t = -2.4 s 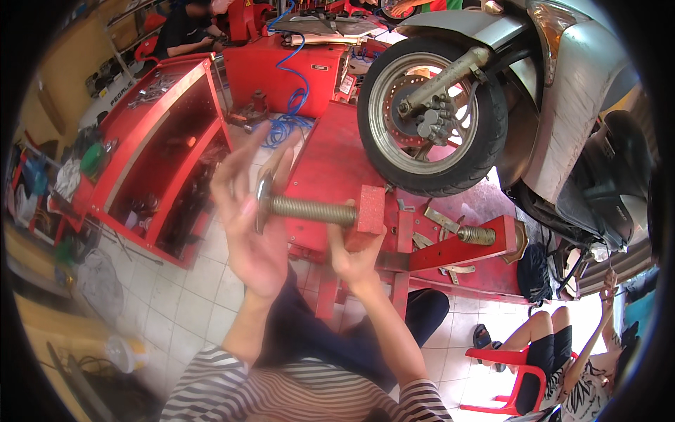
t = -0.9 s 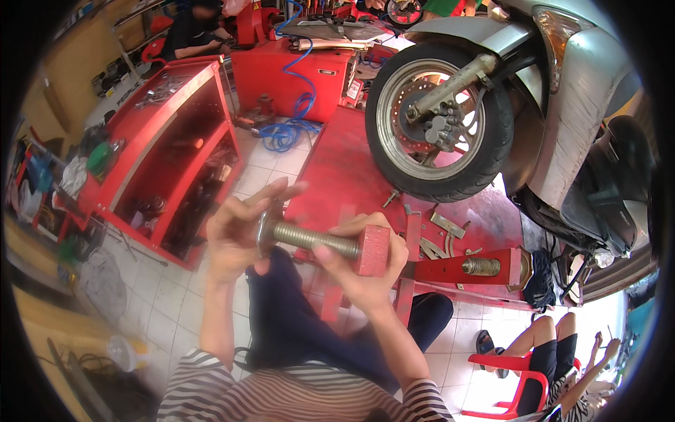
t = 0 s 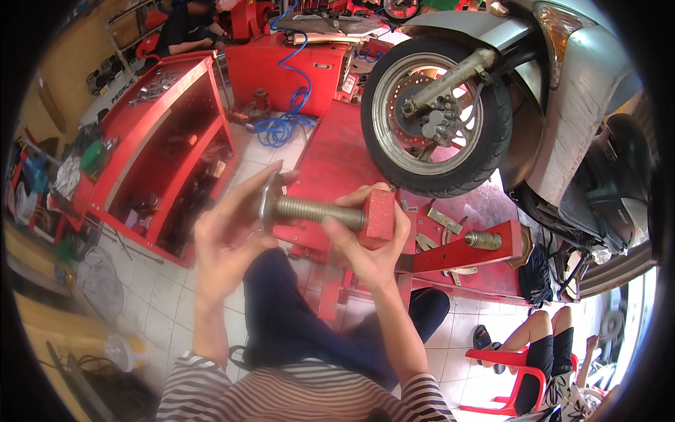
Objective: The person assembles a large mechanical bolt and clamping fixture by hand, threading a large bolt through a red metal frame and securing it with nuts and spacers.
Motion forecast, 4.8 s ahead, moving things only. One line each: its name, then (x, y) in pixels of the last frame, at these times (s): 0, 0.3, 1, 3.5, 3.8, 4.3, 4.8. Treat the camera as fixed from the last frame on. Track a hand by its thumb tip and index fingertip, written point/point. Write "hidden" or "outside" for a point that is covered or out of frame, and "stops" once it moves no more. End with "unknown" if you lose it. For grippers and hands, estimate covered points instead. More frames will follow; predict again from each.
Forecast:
large threaded bolt with flat knob head: (306, 210) (304, 214) (301, 222) (301, 232) (298, 232) (289, 220) (283, 212)
red metal U-shaped clamping frame: (390, 263) (388, 263) (386, 265) (386, 264) (394, 260) (405, 257) (408, 254)
left hand: (284, 247)/(268, 163) (282, 252)/(264, 183) (271, 256)/(243, 155) (274, 270)/(265, 183) (274, 269)/(253, 163) (267, 245)/(254, 165) (252, 228)/(253, 173)
right hand: (318, 221)/(341, 201) (313, 224)/(334, 208) (310, 235)/(332, 215) (306, 246)/(329, 218) (305, 248)/(331, 218) (302, 239)/(324, 213) (305, 230)/(328, 207)

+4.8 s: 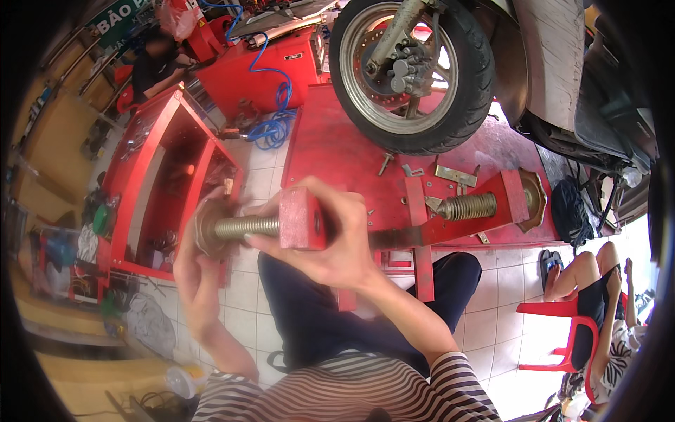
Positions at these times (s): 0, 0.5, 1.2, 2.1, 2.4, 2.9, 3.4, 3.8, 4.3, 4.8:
large threaded bolt with flat knob head: (238, 227) (242, 224) (240, 224) (253, 217) (242, 209) (232, 215) (246, 212) (240, 233) (237, 219) (244, 212)
red metal U-shaped clamping frame: (382, 238) (380, 239) (381, 237) (361, 241) (351, 240) (353, 244) (357, 246) (361, 251) (366, 246) (373, 241)
left hand: (202, 253)/(207, 197) (183, 242)/(218, 189) (203, 255)/(202, 192) (203, 243)/(197, 187) (174, 279)/(211, 204) (149, 275)/(189, 227) (188, 231)/(226, 184) (193, 254)/(227, 200) (185, 268)/(217, 216) (160, 260)/(193, 216)
right hand: (257, 240)/(273, 210) (261, 239)/(277, 206) (257, 240)/(272, 207) (265, 230)/(282, 195) (266, 236)/(282, 182) (280, 216)/(294, 182) (301, 214)/(307, 198) (302, 234)/(311, 211) (298, 221)/(306, 205) (295, 225)/(304, 192)

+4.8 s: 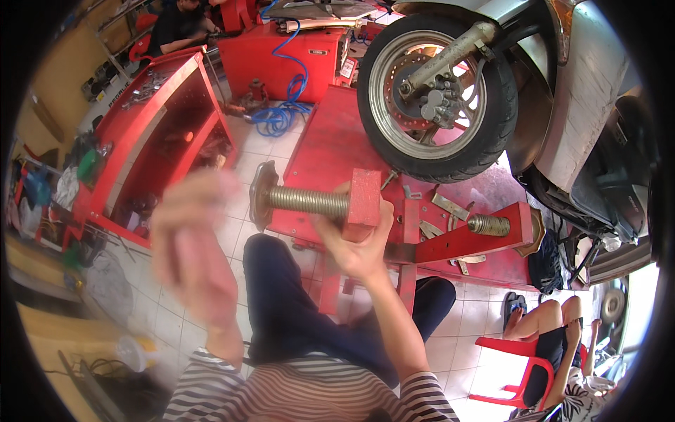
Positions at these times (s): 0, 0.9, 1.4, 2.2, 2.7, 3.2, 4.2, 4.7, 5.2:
large threaded bolt with flat knob head: (297, 199) (312, 193) (300, 200) (305, 196) (305, 206) (308, 206) (320, 173) (317, 173) (321, 167)
left hand: (185, 232)/(230, 189) (259, 190)/(280, 170) (245, 225)/(285, 178) (234, 225)/(251, 170) (247, 195)/(275, 163) (278, 237)/(293, 182) (250, 155)/(307, 144) (228, 214)/(297, 156) (230, 193)/(263, 161)
right hand: (315, 222)/(331, 191) (322, 211)/(338, 194) (321, 216)/(338, 198) (322, 210)/(334, 195) (317, 219)/(333, 199) (322, 214)/(334, 197) (323, 200)/(340, 184) (324, 196)/(341, 178) (320, 197)/(336, 177)

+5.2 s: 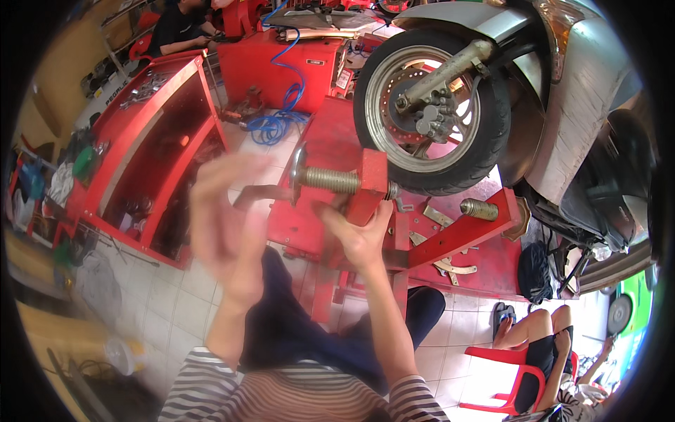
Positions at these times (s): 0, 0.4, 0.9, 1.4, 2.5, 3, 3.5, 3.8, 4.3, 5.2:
large threaded bolt with flat knob head: (327, 179) (325, 196) (326, 186) (334, 193) (337, 175) (331, 181) (350, 203) (341, 203) (338, 193) (343, 204)
red metal U-shaped clamping frame: (382, 258) (382, 261) (384, 261) (385, 261) (387, 257) (400, 260) (386, 263) (384, 263) stops
left hand: (237, 200)/(271, 170) (264, 195)/(282, 151) (294, 176)/(310, 153) (231, 218)/(278, 183) (299, 174)/(308, 144) (275, 159)/(311, 140) (258, 217)/(307, 201) (272, 199)/(300, 189) (283, 180)/(290, 156) (295, 204)/(310, 173)
right hand: (318, 207)/(334, 188) (319, 218)/(329, 197) (321, 210)/(332, 187) (318, 216)/(329, 190) (322, 204)/(333, 177) (318, 203)/(331, 172) (315, 218)/(328, 190) (317, 221)/(328, 193) (317, 215)/(330, 188) (317, 222)/(333, 192)

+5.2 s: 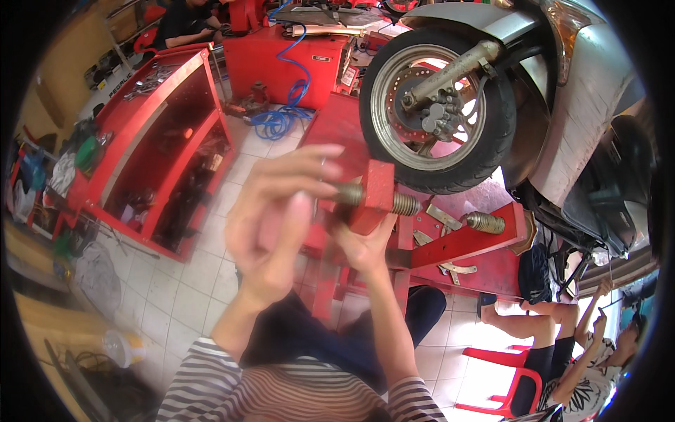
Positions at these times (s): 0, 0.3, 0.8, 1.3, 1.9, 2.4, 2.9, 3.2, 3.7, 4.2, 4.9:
large threaded bolt with flat knob head: (349, 194) (350, 195) (346, 199) (352, 180) (351, 186) (357, 186) (352, 180) (339, 187) (347, 190) (354, 196) (366, 176)
left hand: (302, 194)/(317, 163) (309, 211)/(330, 175) (268, 178)/(297, 160) (318, 171)/(323, 140) (307, 174)/(315, 149) (302, 197)/(329, 179) (310, 168)/(321, 134) (281, 169)/(302, 141) (289, 183)/(301, 154) (325, 204)/(328, 156) (299, 230)/(298, 167)
right hand: (322, 215)/(338, 184) (323, 217)/(338, 180) (318, 221)/(330, 185) (322, 205)/(335, 168) (321, 209)/(333, 172) (322, 211)/(337, 172) (318, 204)/(334, 165) (309, 210)/(329, 167) (305, 209)/(330, 157) (315, 212)/(329, 173) (323, 198)/(339, 172)

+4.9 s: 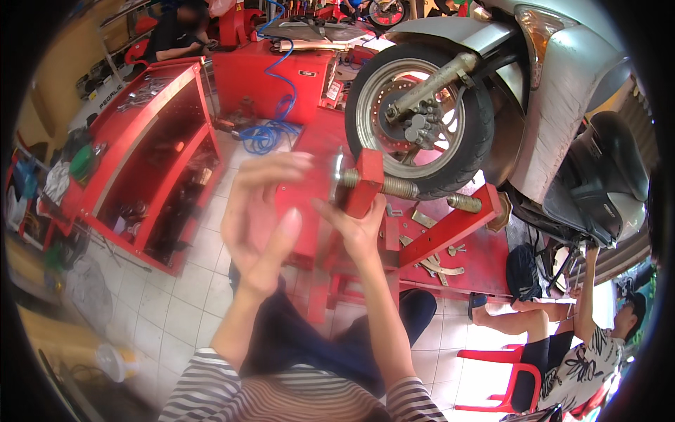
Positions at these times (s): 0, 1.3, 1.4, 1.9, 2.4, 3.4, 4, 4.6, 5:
large threaded bolt with flat knob head: (356, 179) (353, 129) stops
red metal U-shaped clamping frame: (374, 258) (352, 236) (359, 236) stops
curved brass strip: (447, 268) (447, 268) (447, 268) (443, 272) (430, 273) (424, 284) (427, 280) (378, 288) (335, 266)
left hand: (299, 229)/(297, 173) (322, 199)/(320, 186) (323, 193)/(321, 179) (323, 196)/(327, 188) (319, 195)/(325, 188) (416, 285)/(416, 293) (425, 296)/(424, 299) (350, 314)/(355, 324) (324, 297)/(336, 308)
right hand: (315, 205)/(329, 180) (341, 219)/(376, 186) (380, 247)/(406, 234) (408, 248)/(418, 240) (404, 262)/(414, 256) (424, 302)/(426, 289) (459, 266)/(465, 270) (406, 263)/(412, 256) (342, 228)/(356, 201)

